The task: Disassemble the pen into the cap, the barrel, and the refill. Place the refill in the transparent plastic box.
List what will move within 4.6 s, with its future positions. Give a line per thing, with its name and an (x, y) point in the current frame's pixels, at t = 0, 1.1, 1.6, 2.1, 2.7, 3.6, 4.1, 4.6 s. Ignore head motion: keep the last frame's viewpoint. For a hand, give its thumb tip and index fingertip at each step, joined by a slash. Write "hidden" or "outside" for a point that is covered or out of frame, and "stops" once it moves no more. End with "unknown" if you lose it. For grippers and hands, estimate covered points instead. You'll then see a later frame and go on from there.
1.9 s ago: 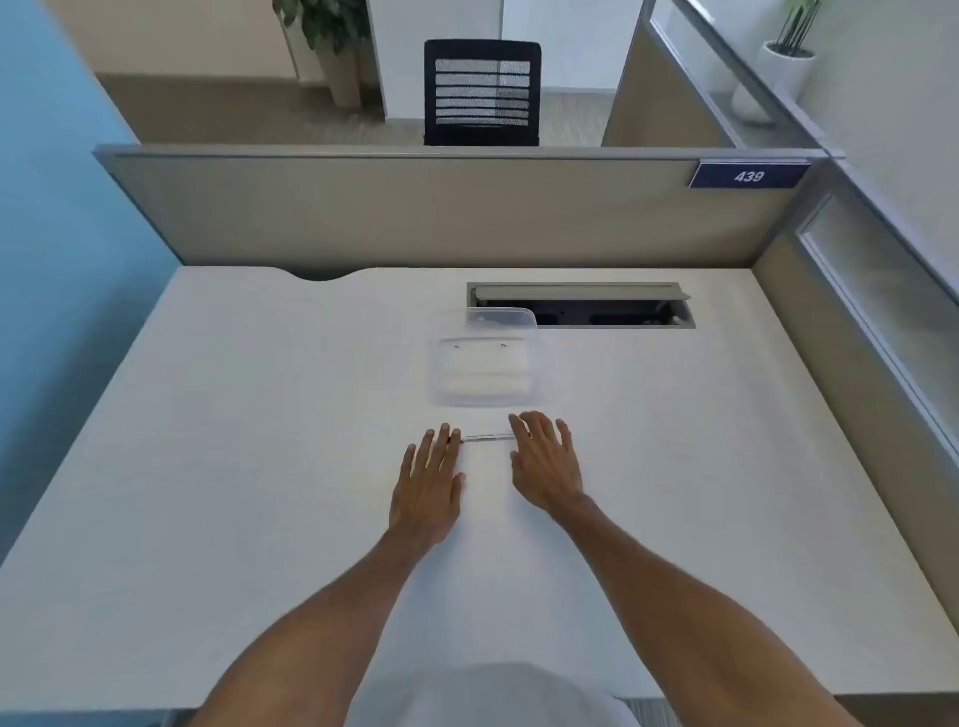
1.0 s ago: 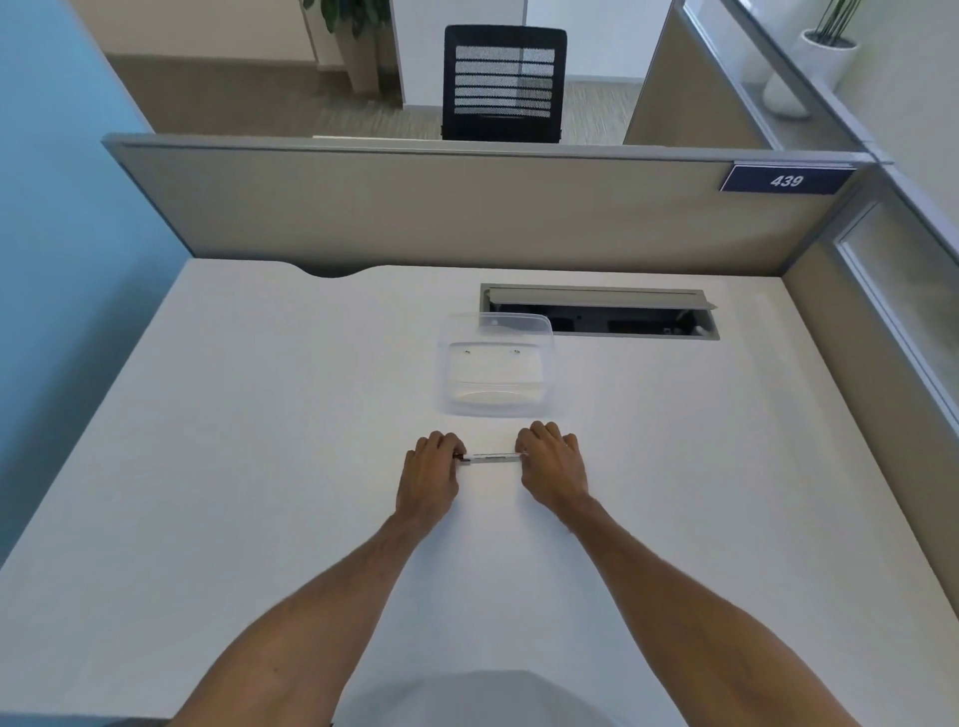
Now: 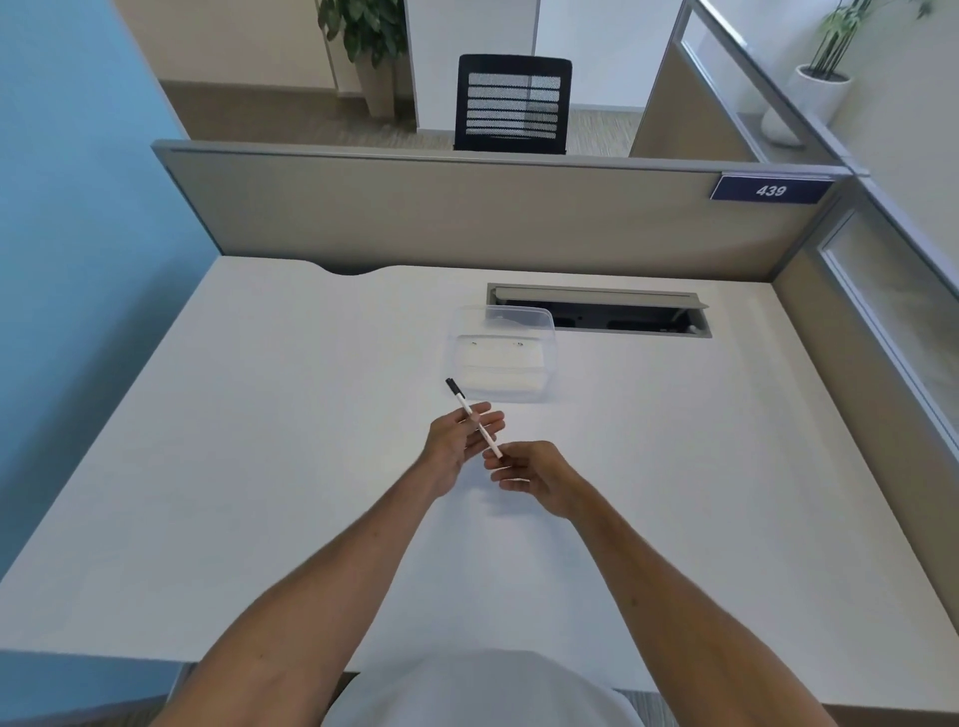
white pen barrel with black end: (474, 417) (471, 388) (471, 398) (476, 400) (464, 395) (445, 408) (441, 419) (446, 407)
short black pen cap: hidden hidden hidden hidden hidden (501, 443) (528, 438) (525, 442)
left hand: (477, 416)/(489, 411) (485, 395)/(487, 394) (481, 401)/(487, 398) (481, 406)/(495, 400) (470, 403)/(482, 400) (445, 407)/(458, 403) (446, 421)/(451, 413) (455, 407)/(454, 405)
right hand: (506, 452)/(488, 461) (501, 428)/(496, 451) (503, 430)/(488, 454) (504, 437)/(486, 457) (504, 437)/(496, 457) (511, 451)/(510, 453) (537, 447)/(540, 445) (547, 442)/(543, 446)

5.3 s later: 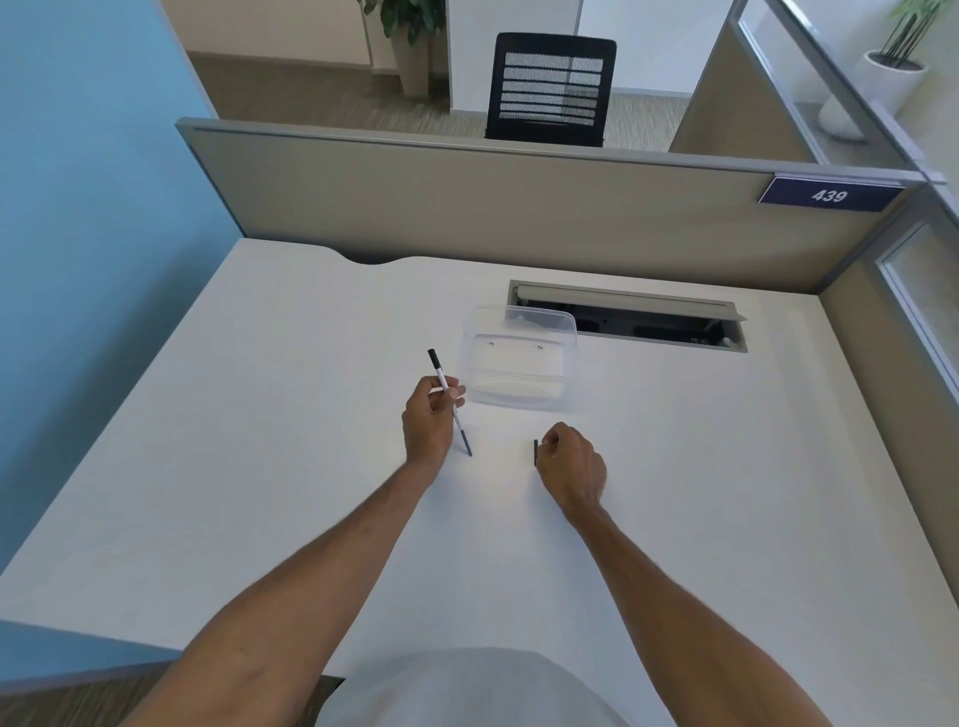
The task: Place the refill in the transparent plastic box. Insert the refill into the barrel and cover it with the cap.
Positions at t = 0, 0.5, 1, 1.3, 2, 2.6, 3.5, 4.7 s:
white pen barrel with black end: (447, 390) (420, 378) (414, 400) (417, 405) (431, 396) (432, 385) (456, 424) (475, 431)
thin dark pen refill: (465, 439) (464, 443) (459, 438) (460, 435) (487, 347) (485, 357) (478, 361) (478, 361)
thin dark pen refill: hidden hidden (571, 494) (571, 494) (571, 494) (571, 494) (571, 494) (539, 463)
left hand: (453, 393)/(455, 391) (421, 376)/(426, 370) (415, 399)/(423, 390) (420, 405)/(427, 397) (435, 395)/(438, 389) (435, 385)/(438, 381) (465, 429)/(466, 419) (478, 435)/(480, 426)
right hand: (555, 448)/(551, 452) (532, 443)/(524, 444) (471, 433)/(475, 436) (467, 441)/(474, 439) (492, 357)/(494, 360) (484, 334)/(500, 339) (569, 407)/(564, 414) (545, 470)/(549, 469)

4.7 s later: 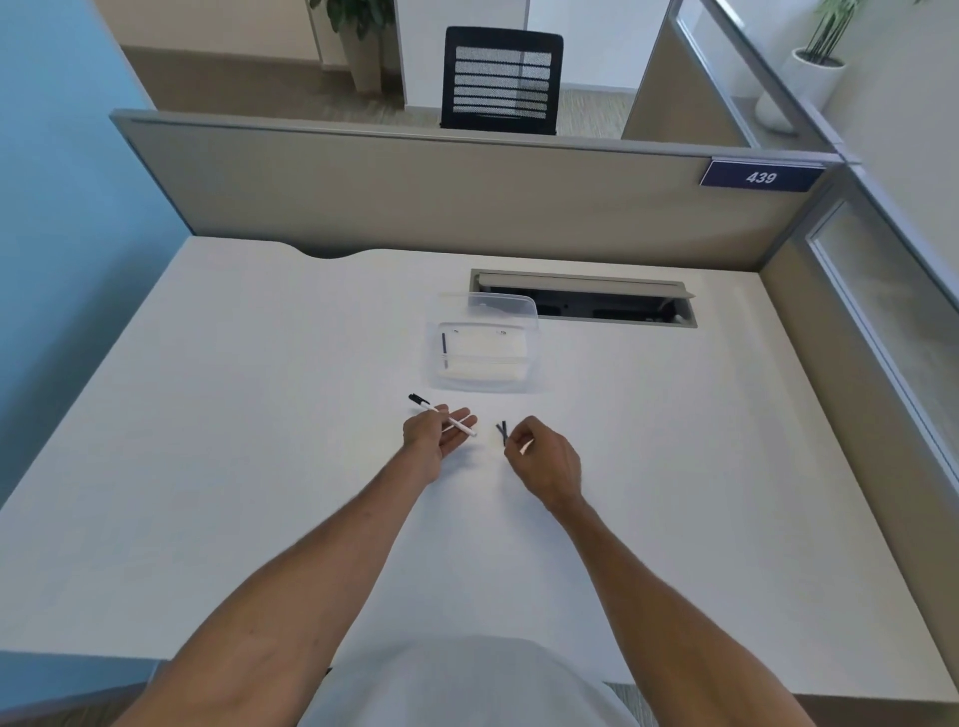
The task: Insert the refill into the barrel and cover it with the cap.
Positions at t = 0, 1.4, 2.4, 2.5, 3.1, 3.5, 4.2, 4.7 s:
white pen barrel with black end: (444, 415) (448, 405) (424, 393) (423, 394) (420, 396) (413, 396) (422, 393) (421, 392)
short black pen cap: (505, 432) hidden (506, 431) (503, 431) (486, 423) (473, 415) stops
thin dark pen refill: (506, 439) (488, 418) hidden hidden hidden hidden hidden hidden
left hand: (447, 419)/(449, 410) (447, 407)/(449, 400) (427, 396)/(428, 387) (425, 396)/(428, 388) (425, 398)/(423, 389) (425, 398)/(417, 388) (433, 396)/(426, 385) (437, 397)/(427, 387)
right hand: (514, 447)/(518, 446) (478, 423)/(481, 415) (510, 437)/(516, 437) (508, 439)/(514, 439) (497, 433)/(497, 429) (486, 424)/(487, 421) stops

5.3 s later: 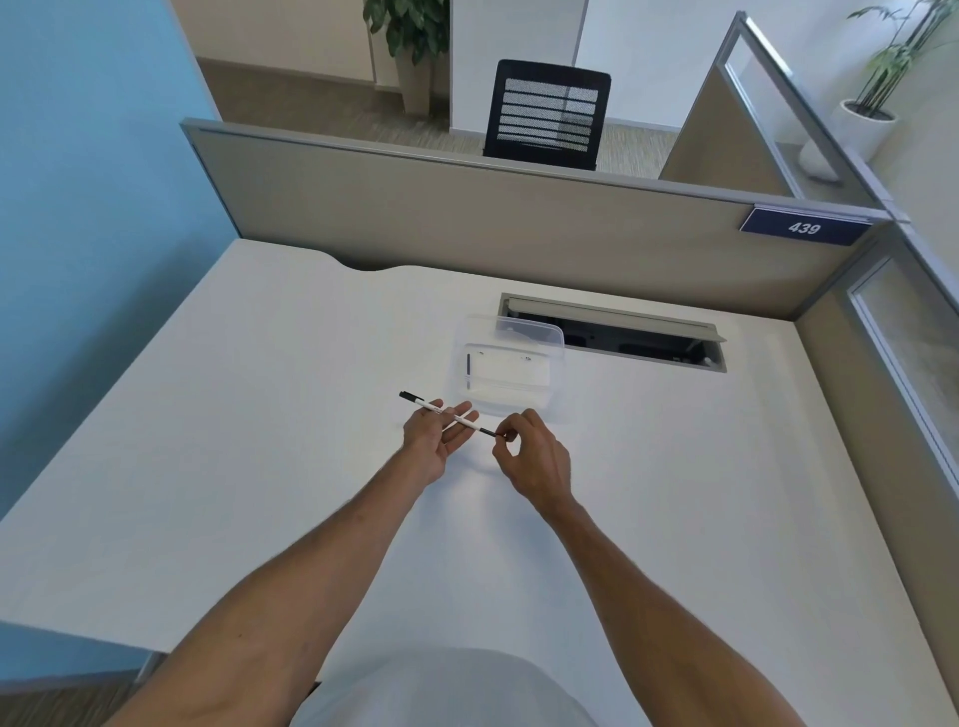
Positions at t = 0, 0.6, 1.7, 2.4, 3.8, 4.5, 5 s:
white pen barrel with black end: (441, 411) (442, 412) (457, 412) (498, 423) (557, 439) (551, 439) (509, 435)
short black pen cap: (490, 433) (492, 433) (502, 432) (547, 407) (601, 413) (591, 411) (556, 430)
left hand: (455, 415)/(448, 406) (453, 416)/(450, 405) (468, 419)/(463, 407) (476, 433)/(480, 423) (537, 455)/(542, 459) (531, 452)/(537, 456) (486, 440)/(489, 440)
right hand: (503, 441)/(503, 439) (503, 440)/(504, 441) (500, 437)/(502, 428) (538, 415)/(536, 420) (589, 405)/(587, 437) (595, 401)/(577, 428) (544, 443)/(541, 430)

